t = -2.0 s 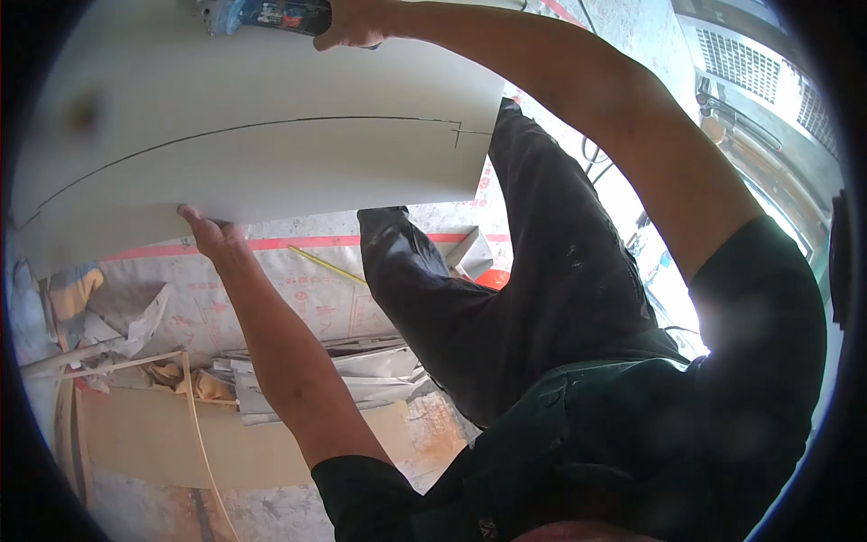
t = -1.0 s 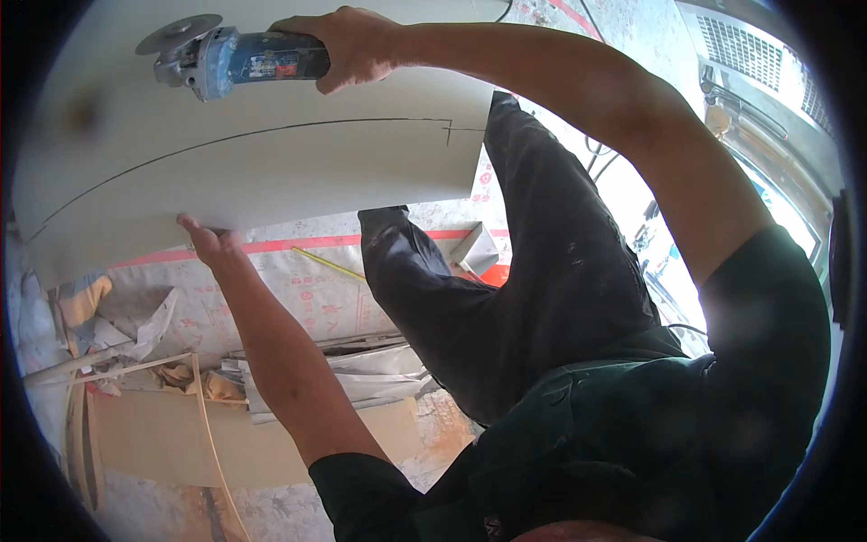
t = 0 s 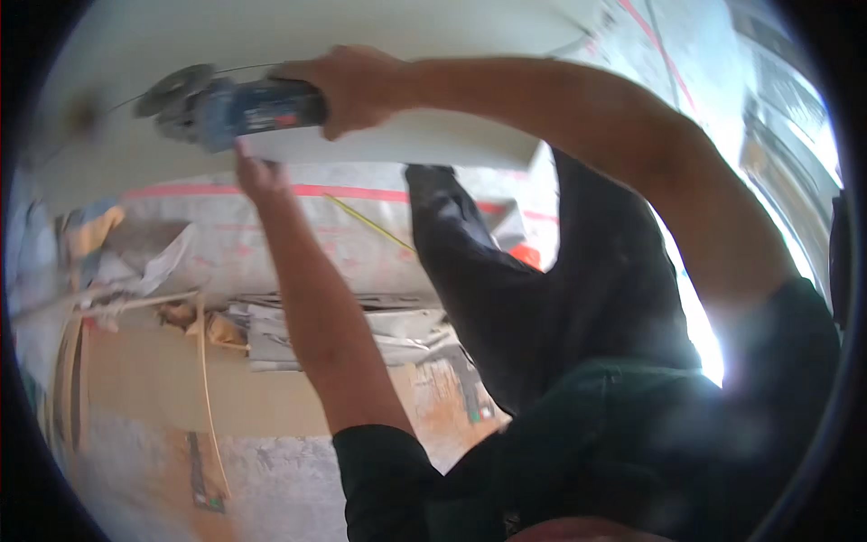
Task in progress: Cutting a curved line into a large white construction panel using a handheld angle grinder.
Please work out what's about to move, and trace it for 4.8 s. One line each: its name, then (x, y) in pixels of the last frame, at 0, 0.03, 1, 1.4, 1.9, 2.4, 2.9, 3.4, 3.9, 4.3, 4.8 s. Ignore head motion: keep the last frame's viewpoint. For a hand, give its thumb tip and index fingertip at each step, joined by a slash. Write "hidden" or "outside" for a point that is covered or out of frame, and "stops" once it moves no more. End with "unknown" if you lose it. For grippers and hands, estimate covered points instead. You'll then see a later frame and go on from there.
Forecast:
blue angle grinder: (241, 107) (236, 110) (220, 130) (230, 122) (231, 122) (232, 120) (231, 122) (233, 120) (228, 121) (223, 125) (220, 125)
large white construction panel: (312, 47) (313, 48) (285, 46) (292, 47) (291, 50) (292, 48) (289, 51) (290, 51) (291, 51) (293, 49) (301, 50)
left hand: (238, 143)/(251, 131) (233, 142)/(246, 130) (242, 139)/(243, 129) (260, 136)/(257, 128) (264, 136)/(261, 129) (266, 135)/(261, 127) (265, 137)/(261, 130) (267, 139)/(263, 130) (265, 140)/(260, 132) (269, 142)/(264, 135) (272, 142)/(267, 135)
right hand: (338, 136)/(285, 86) (335, 133)/(281, 82) (296, 147)/(251, 103) (303, 139)/(261, 94) (303, 137)/(260, 92) (302, 134)/(260, 89) (304, 137)/(262, 93) (303, 140)/(263, 96) (298, 142)/(262, 97) (291, 146)/(255, 102) (280, 151)/(253, 104)

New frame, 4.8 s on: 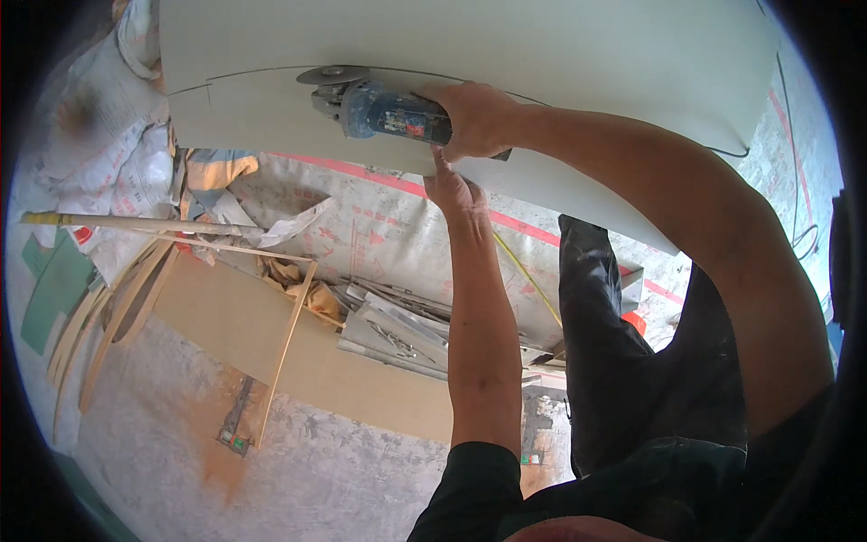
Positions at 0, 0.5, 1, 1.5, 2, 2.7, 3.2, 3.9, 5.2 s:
blue angle grinder: (383, 112) (381, 110) (384, 112) (365, 134) (484, 147) (693, 68) (683, 8) outside outside
large white construction panel: (474, 57) (472, 57) (473, 50) (466, 49) (478, 57) (470, 53) (457, 42) (456, 30) (506, 37)
left hand: (433, 143)/(428, 134) (438, 142)/(431, 133) (442, 145)/(432, 135) (428, 142)/(425, 128) (416, 134)/(423, 119) (398, 136)/(406, 127) (413, 134)/(416, 126) (409, 134)/(408, 131) outside
right hand: (445, 156)/(421, 100) (447, 151)/(419, 106) (448, 154)/(422, 102) (447, 167)/(405, 109) (573, 202)/(529, 127) (696, 110)/(665, 6) (706, 66)/outside (701, 49)/outside (674, 41)/outside

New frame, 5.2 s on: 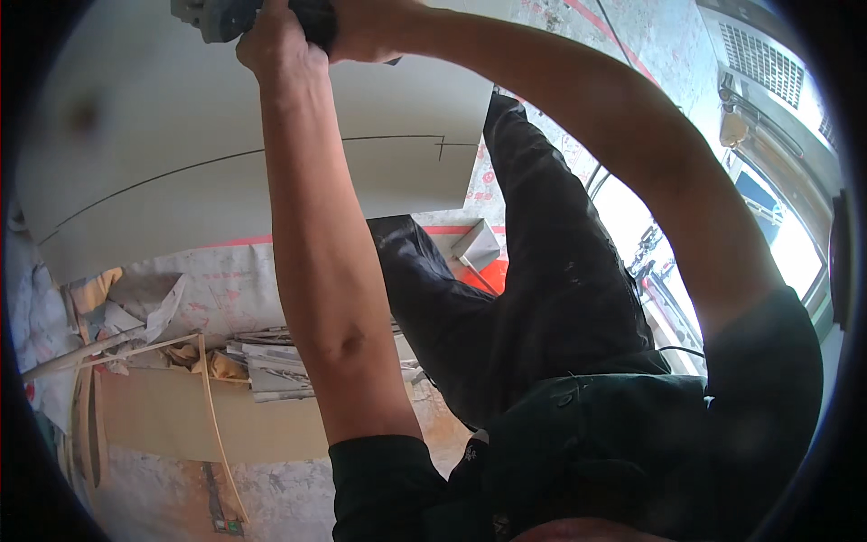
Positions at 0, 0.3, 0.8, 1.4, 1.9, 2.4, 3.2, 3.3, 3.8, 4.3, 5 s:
blue angle grinder: (257, 16) outside outside (270, 12) (230, 48) (228, 56) (296, 23) hidden hidden hidden hidden
large white construction panel: (244, 108) (244, 108) (244, 108) (244, 108) (244, 108) (244, 108) (250, 113) (262, 111) (276, 127) (281, 113) (281, 112)
left hand: outside outside outside outside (223, 31)/(234, 24) (245, 39)/(248, 33) (222, 215)/(229, 204) (223, 211)/(227, 200) (215, 219)/(220, 211) (218, 207)/(222, 198) (218, 207)/(223, 197)
right hand: (319, 49)/(310, 2) (367, 25)/outside (423, 39)/(416, 26) outside (303, 81)/(311, 57) (308, 66)/(296, 35) (313, 35)/outside (318, 34)/outside (310, 30)/outside (294, 27)/outside (296, 27)/outside

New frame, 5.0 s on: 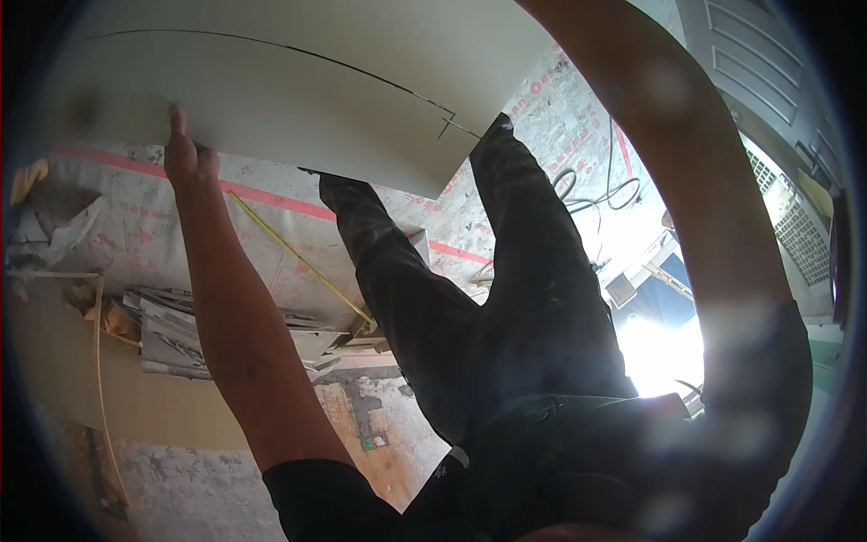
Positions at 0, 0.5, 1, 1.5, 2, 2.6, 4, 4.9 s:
large white construction panel: (278, 41) (251, 34) outside outside outside hidden (126, 5) (126, 4)
left hand: (171, 108)/(180, 104) (180, 108)/(185, 108) (201, 101)/(201, 98) (207, 91)/(211, 88) (206, 97)/(215, 93) unknown
right hand: outside outside outside outside (326, 107)/(312, 106) (294, 114)/(283, 104) (294, 123)/(290, 117) (304, 121)/(296, 114)

